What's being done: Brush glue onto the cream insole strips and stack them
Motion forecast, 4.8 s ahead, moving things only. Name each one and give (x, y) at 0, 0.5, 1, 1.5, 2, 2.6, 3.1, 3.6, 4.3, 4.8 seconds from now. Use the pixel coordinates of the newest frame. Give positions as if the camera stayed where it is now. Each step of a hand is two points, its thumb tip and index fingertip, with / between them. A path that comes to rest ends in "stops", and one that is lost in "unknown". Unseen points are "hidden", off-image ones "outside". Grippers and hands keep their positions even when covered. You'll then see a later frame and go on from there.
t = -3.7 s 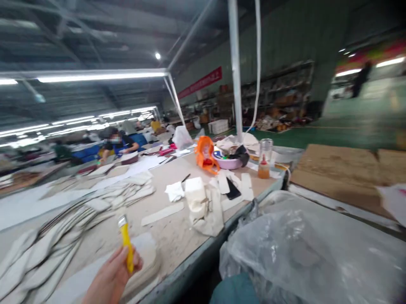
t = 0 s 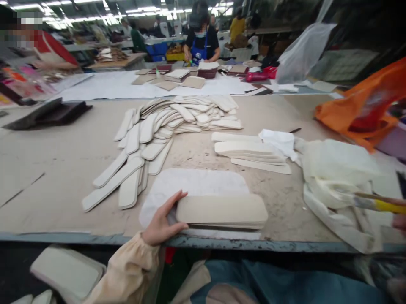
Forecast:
yellow-handled glue brush: hidden hidden (273, 217) (208, 203) (242, 204) (299, 211) (212, 211) (237, 217) (309, 223) (343, 219)
left hand: (185, 225)/(180, 192) (185, 227)/(178, 191) (185, 226)/(179, 190) (184, 227)/(176, 189) (184, 224)/(177, 189) (184, 223)/(177, 189) (184, 227)/(177, 190) (185, 225)/(178, 189) (185, 221)/(179, 189) (177, 216)/(178, 189)

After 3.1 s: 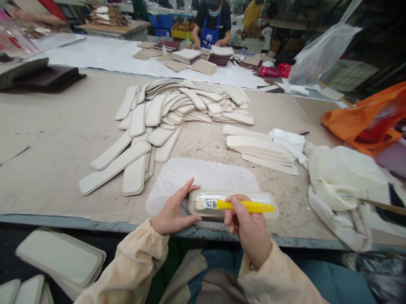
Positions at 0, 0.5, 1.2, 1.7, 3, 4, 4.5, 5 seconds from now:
yellow-handled glue brush: (233, 205) (258, 213) (329, 224) (367, 223) (373, 208) (316, 231) (282, 191) (277, 191)
cream insole strip: (256, 144) (256, 144) (256, 144) (256, 144) (265, 146) (255, 252) (236, 204) (234, 203)
left hand: (198, 218)/(192, 180) (198, 216)/(193, 179) (198, 212)/(193, 179) (193, 207)/(192, 179) (258, 159)/(254, 160) (214, 242)/(210, 224) (204, 195)/(202, 183) (193, 191)/(192, 186)
right hand: (235, 199)/(228, 201) (256, 206)/(249, 208) (327, 216)/(316, 217) (359, 212)/(342, 209) (360, 206)/(360, 197) (293, 239)/(301, 231) (267, 194)/(269, 186) (263, 195)/(266, 187)

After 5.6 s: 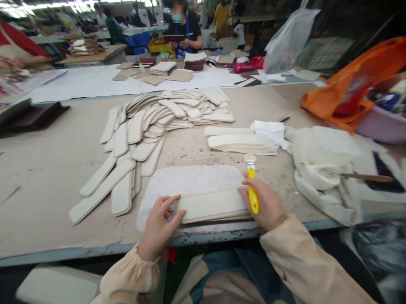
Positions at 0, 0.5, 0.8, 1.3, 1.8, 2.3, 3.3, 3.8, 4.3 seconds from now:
yellow-handled glue brush: (252, 185) (226, 197) (210, 213) (253, 202) (268, 198) (286, 191) outside outside outside
beige rounded backing strip: (213, 206) (213, 206) (213, 206) (213, 206) (213, 206) (216, 203) (309, 290) (313, 301) outside
cream insole strip: (213, 204) (222, 202) (222, 202) (222, 202) (222, 202) (218, 201) (321, 303) outside outside
left hand: (181, 211)/(179, 197) (185, 211)/(179, 196) (186, 212)/(179, 195) (186, 211)/(179, 196) (185, 210)/(181, 195) (186, 209)/(183, 185) outside outside outside
right hand: (241, 190)/(241, 184) (224, 208)/(220, 206) (212, 227)/(211, 222) (243, 209)/(246, 204) (257, 200)/(260, 197) (263, 193)/(278, 192) outside outside (402, 249)/outside

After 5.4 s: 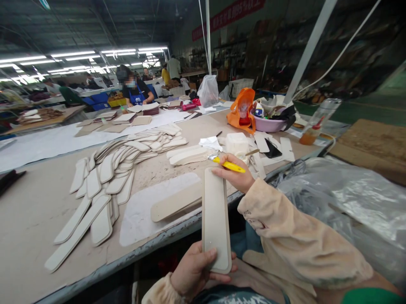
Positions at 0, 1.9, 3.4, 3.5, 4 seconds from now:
yellow-handled glue brush: (227, 165) (217, 181) (197, 183) (203, 181) (204, 180)
beige rounded backing strip: (216, 219) outside hidden hidden hidden
cream insole strip: (216, 219) outside hidden hidden hidden
left hand: (218, 249)/(229, 250) (114, 278)/(99, 259) (160, 218)/(145, 197) stops
right hand: (214, 170)/(222, 165) (214, 179)/(212, 181) (193, 180)/(195, 186) (199, 177)/(202, 183) (198, 178)/(200, 182)

